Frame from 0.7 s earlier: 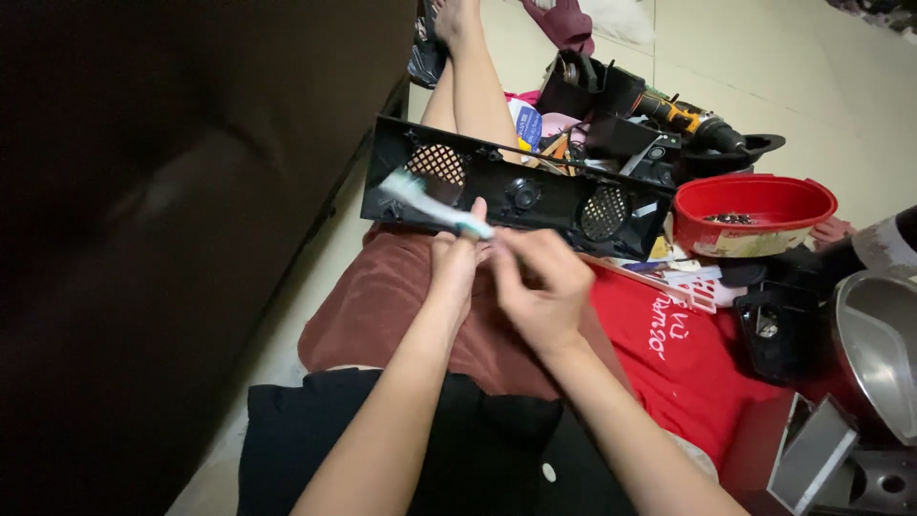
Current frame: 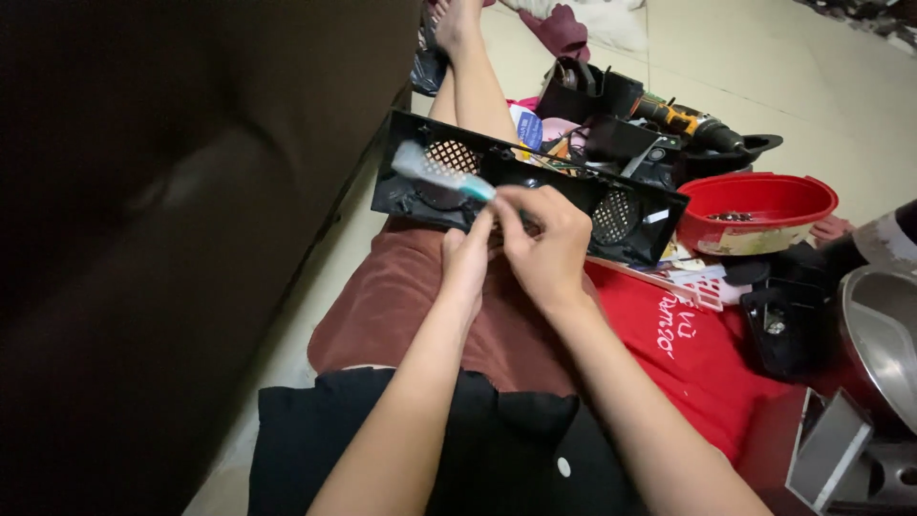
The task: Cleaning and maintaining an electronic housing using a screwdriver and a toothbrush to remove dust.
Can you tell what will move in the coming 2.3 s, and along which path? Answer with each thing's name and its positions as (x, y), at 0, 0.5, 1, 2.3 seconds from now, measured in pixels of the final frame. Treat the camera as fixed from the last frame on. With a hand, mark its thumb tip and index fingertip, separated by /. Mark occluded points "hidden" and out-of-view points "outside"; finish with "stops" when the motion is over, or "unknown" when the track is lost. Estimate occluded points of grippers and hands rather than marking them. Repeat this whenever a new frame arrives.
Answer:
black plastic speaker housing: (527, 189) (532, 189) (529, 191) (563, 187)
white and teal toothbrush: (468, 185) (445, 194) (446, 209) (468, 200)
right hand: (501, 206)/(495, 198) (471, 228)/(465, 214) (469, 236)/(467, 223) (492, 232)/(494, 223)

